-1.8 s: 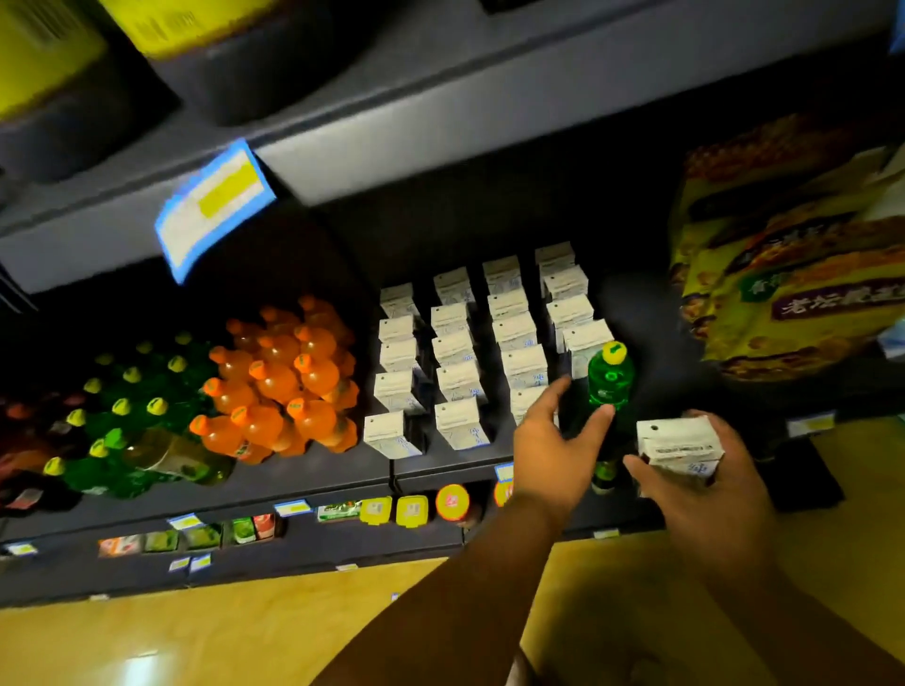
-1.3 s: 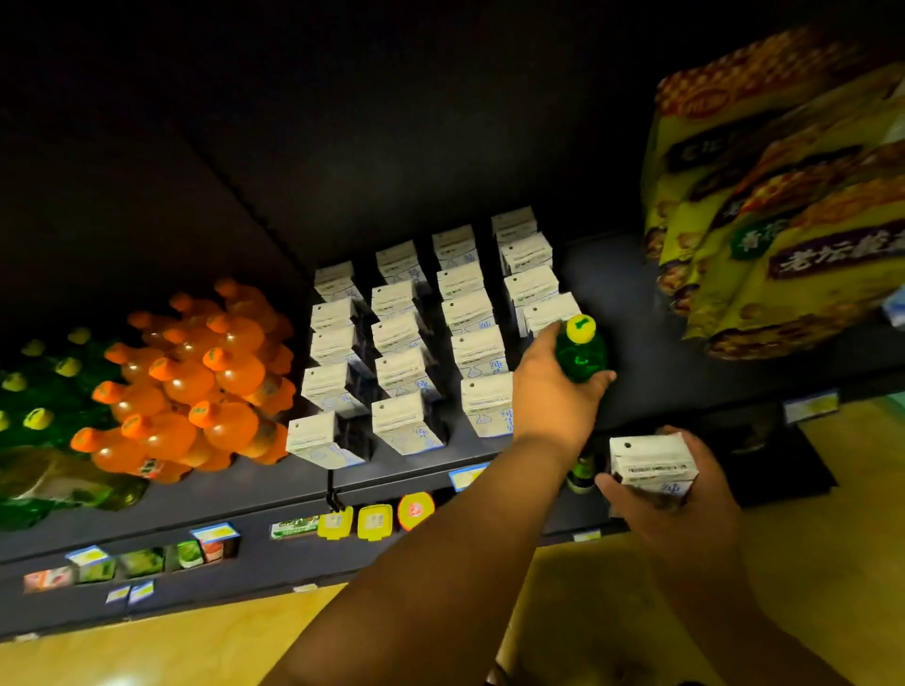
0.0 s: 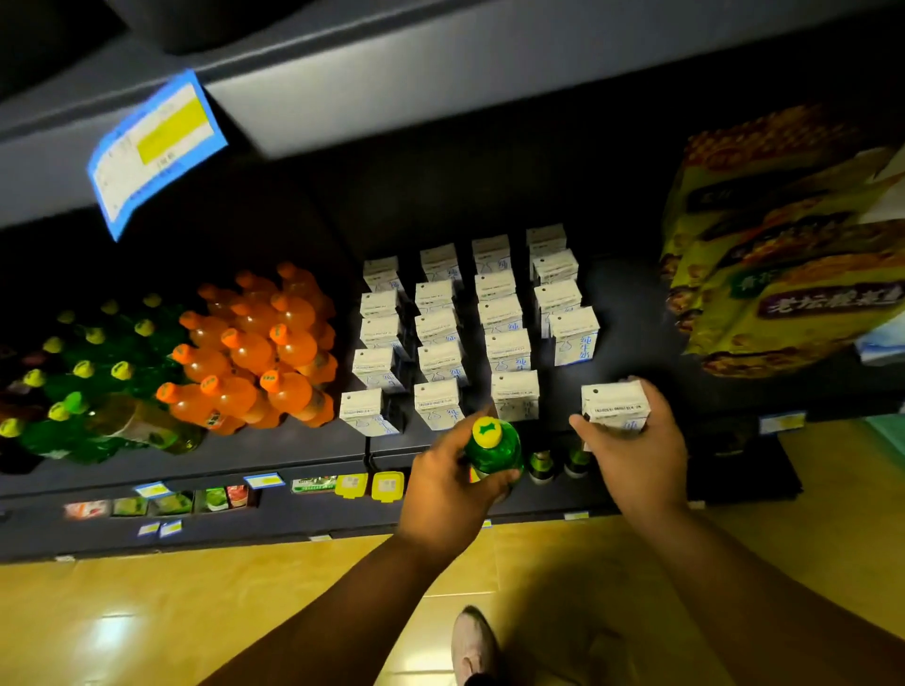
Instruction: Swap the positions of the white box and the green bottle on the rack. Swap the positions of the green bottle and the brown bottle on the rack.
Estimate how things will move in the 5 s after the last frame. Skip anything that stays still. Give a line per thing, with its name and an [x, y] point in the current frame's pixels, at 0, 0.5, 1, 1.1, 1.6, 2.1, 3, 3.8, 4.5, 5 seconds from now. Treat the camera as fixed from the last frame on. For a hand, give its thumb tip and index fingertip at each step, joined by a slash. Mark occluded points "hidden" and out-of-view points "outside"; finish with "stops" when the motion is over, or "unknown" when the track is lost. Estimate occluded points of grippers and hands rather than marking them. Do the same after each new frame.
small white carton: [615, 406] [592, 379] [586, 384] stops
green soda bottle with yellow cap: [492, 447] [463, 451] [443, 437] [438, 435] [448, 528] [282, 530] [65, 506] outside outside [79, 505]
left hand: [509, 476]/[495, 413] [477, 473]/[465, 419] [460, 462]/[449, 412] [456, 463]/[444, 413] [476, 606]/[457, 494] [88, 672]/[94, 518] outside outside [13, 481]/[18, 427] [115, 447]/[111, 394]
right hand: [570, 421]/[620, 384] [554, 387]/[591, 359] [576, 429]/[641, 374] [589, 450]/[648, 388] [437, 557]/[458, 473] [216, 576]/[288, 494] [29, 539]/[68, 489] outside outside [55, 520]/[94, 478]

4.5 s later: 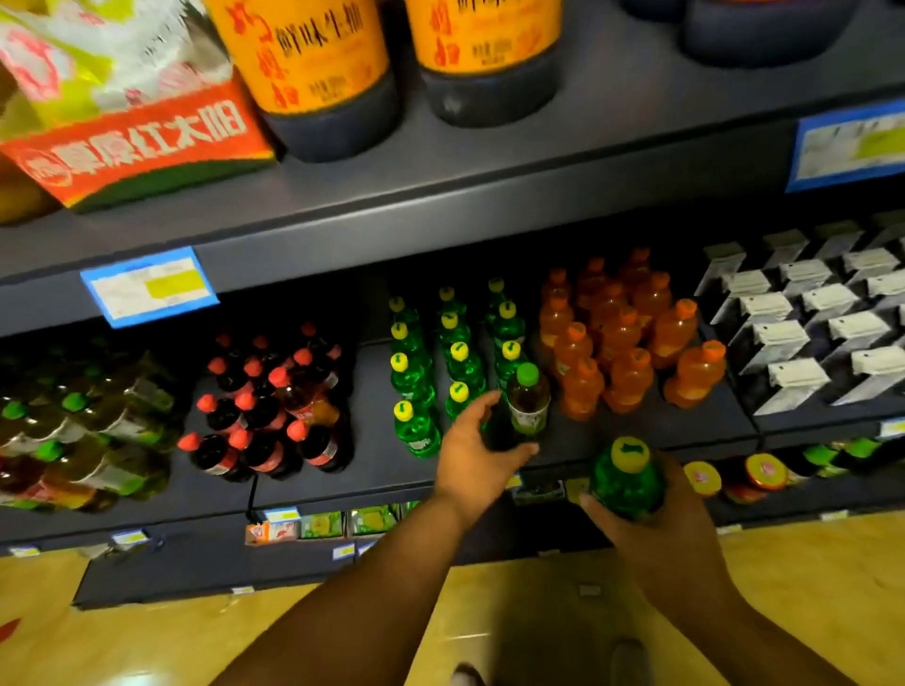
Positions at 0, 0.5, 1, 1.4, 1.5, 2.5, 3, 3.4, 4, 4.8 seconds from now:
green soda bottle with yellow cap: [626, 480] [608, 475] [614, 450] [579, 444] [561, 440] [520, 414] stops
brown tea bottle with green cap: [529, 399] [527, 395] [513, 413] [467, 439] [457, 445] [389, 468] [335, 478] [346, 491] [422, 522] [202, 495]
left hand: [536, 450]/[501, 398] [550, 425]/[519, 374] [542, 439]/[517, 392] [497, 466]/[475, 417] [487, 471]/[464, 423] [412, 492]/[388, 442] [346, 516]/[324, 445] [359, 541]/[342, 468] [362, 610]/[328, 492] outside
right hand: [579, 500]/[615, 458] [569, 494]/[602, 448] [572, 473]/[608, 428] [540, 465]/[570, 427] [526, 460]/[555, 429] [502, 442]/[531, 390] [456, 545]/[516, 475] [360, 594]/[406, 477] [385, 584]/[418, 512] [122, 553]/[160, 498]

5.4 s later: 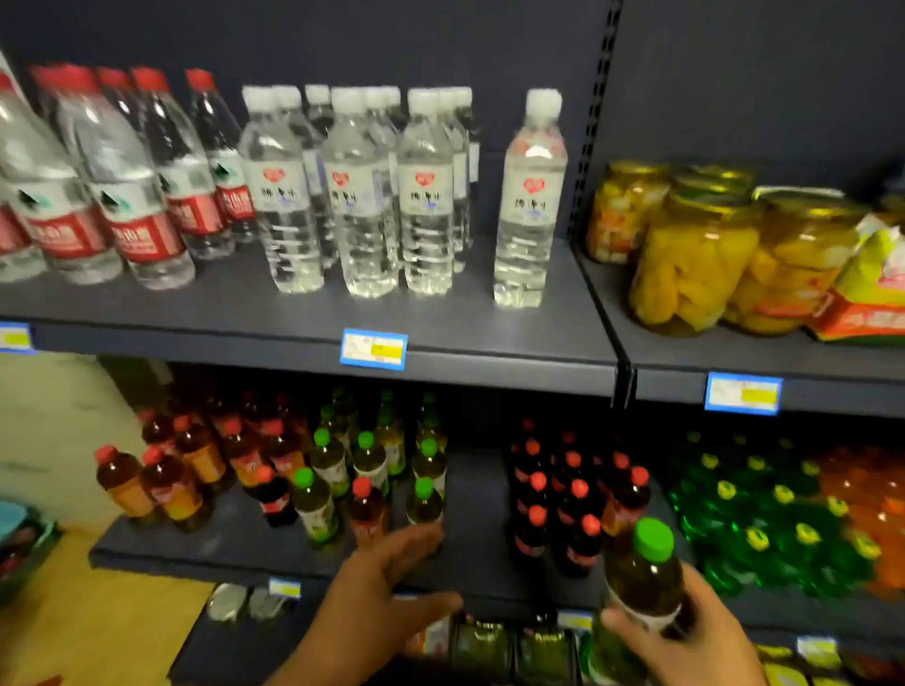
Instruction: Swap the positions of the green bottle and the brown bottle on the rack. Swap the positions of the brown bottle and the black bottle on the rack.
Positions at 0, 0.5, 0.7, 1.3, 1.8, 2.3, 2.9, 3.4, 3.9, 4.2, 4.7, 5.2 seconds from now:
brown tea bottle with green cap: [642, 583] [606, 544] [565, 524] [405, 513] [368, 525] [370, 523] [386, 534] [404, 560] [383, 537] [338, 556] [339, 540] [356, 512]
brown iced tea bottle with red cap: [368, 511] [368, 511] [368, 511] [368, 511] [368, 511] [368, 511] [368, 511] [372, 504] [304, 510] [241, 527] [218, 544] [215, 565]
left hand: [454, 616]/[442, 535] [449, 611]/[433, 533] [429, 588]/[401, 513] [278, 544]/[288, 492] [271, 544]/[281, 490] [296, 536]/[300, 491] [353, 518]/[342, 485] [379, 519]/[370, 488] [311, 531]/[307, 483] [244, 552]/[244, 506] [225, 568]/[223, 521] [226, 580]/[225, 533]
right hand: [600, 624]/[623, 571] [569, 624]/[586, 530] [529, 575]/[559, 502] [362, 546]/[401, 496] [327, 556]/[369, 506] [331, 550]/[372, 503] [352, 557]/[387, 518] [368, 579]/[404, 542] [345, 555]/[383, 520] [297, 574]/[342, 539] [302, 559]/[344, 526] [329, 525]/[365, 500]

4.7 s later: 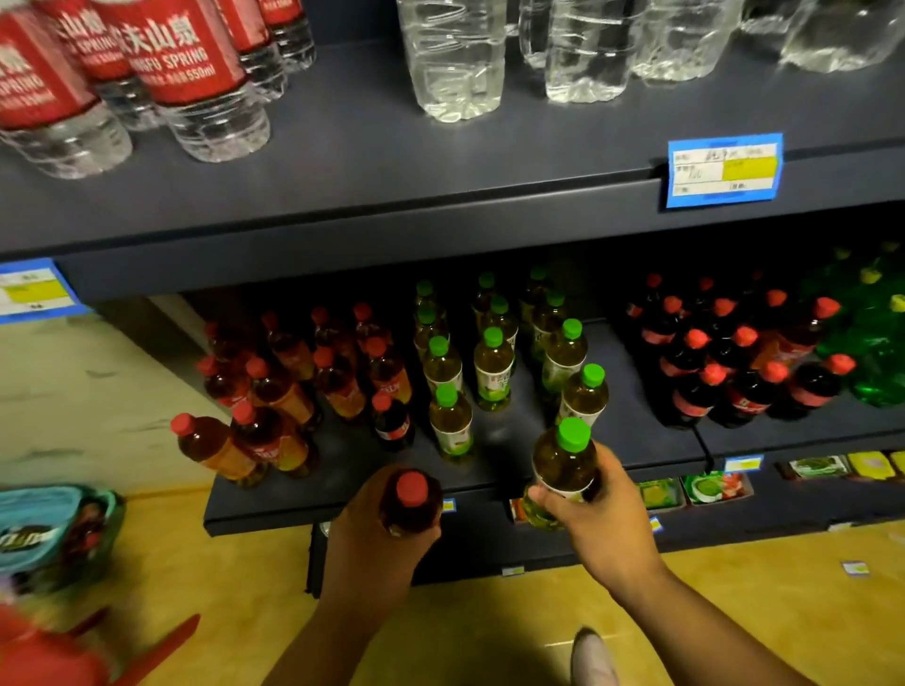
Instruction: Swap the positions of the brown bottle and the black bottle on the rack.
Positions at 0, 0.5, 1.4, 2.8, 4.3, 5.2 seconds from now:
brown tea bottle with green cap: [563, 467] [520, 427] [502, 410] stops
brown iced tea bottle with red cap: [410, 504] [404, 521] [382, 503] [378, 499] [329, 437] [326, 429]
left hand: [443, 529]/[422, 480] [437, 538]/[413, 490] [415, 524]/[390, 482] [373, 556]/[356, 453] [209, 522]/[205, 468] [223, 525]/[224, 478]
right hand: [530, 497]/[558, 450] [498, 448]/[524, 412] [525, 510]/[564, 449] [355, 545]/[387, 471] [299, 456]/[330, 422] [333, 490]/[372, 457]

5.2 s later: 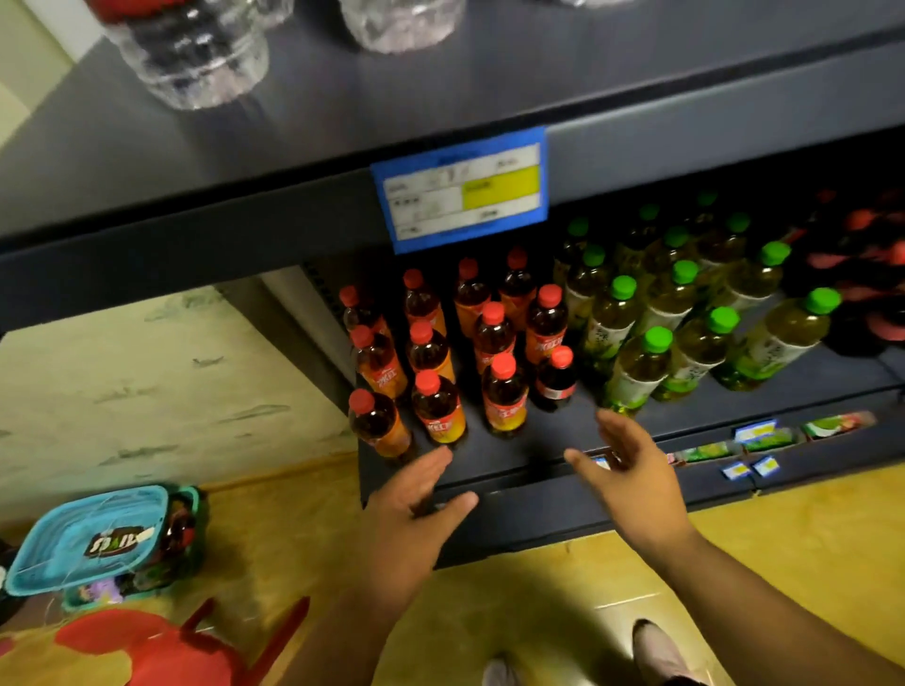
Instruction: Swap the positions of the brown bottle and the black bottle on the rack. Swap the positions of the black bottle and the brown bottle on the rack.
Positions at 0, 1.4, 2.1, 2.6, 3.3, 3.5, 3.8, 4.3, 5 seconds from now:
small black cola bottle with red cap: [556, 378] [556, 378] [557, 376] [577, 397] [812, 398] outside outside outside outside
left hand: [473, 503]/[454, 451] [678, 419]/[625, 375] [591, 380]/[551, 355] [619, 398]/[574, 377] [894, 413]/[841, 358] outside outside outside outside
right hand: [567, 454]/[591, 414] [884, 406]/[856, 339] [819, 425]/[819, 381] [865, 425]/[864, 384] outside outside outside outside outside

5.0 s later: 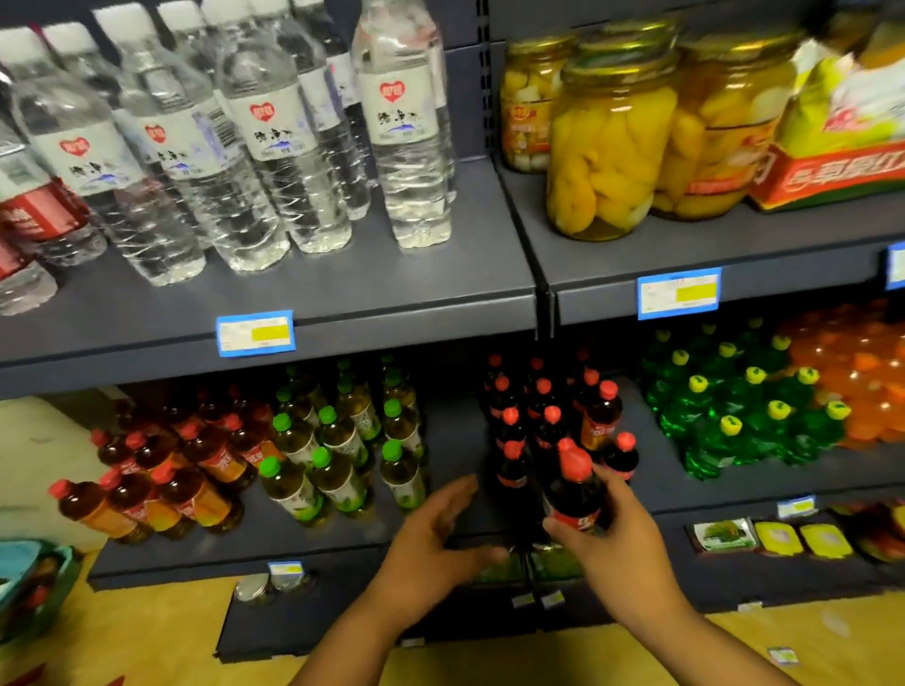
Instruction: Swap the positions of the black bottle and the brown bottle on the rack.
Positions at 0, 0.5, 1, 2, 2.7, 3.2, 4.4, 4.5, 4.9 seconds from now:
small black cola bottle with red cap: [574, 491] [679, 445] [720, 432] [721, 409] [692, 419] [704, 404] [613, 416] stops
brown iced tea bottle with red cap: [600, 414] [600, 414] [599, 403] [604, 365] [519, 449] [534, 455] [499, 494] [495, 493] [487, 486]
left hand: [505, 561]/[478, 483] [591, 455]/[575, 417] [637, 415]/[608, 390] [649, 378]/[608, 353] [574, 476]/[540, 428] [591, 479]/[558, 434] [552, 502]/[517, 459] [549, 501]/[514, 459] [535, 497]/[506, 458]
right hand: [545, 526]/[569, 470] [652, 474]/[669, 427] [697, 464]/[709, 419] [682, 436]/[705, 401] [656, 446]/[685, 403] [672, 426]/[700, 394] [604, 436]/[606, 412] [610, 441]/[605, 415] [642, 411]/[640, 386]

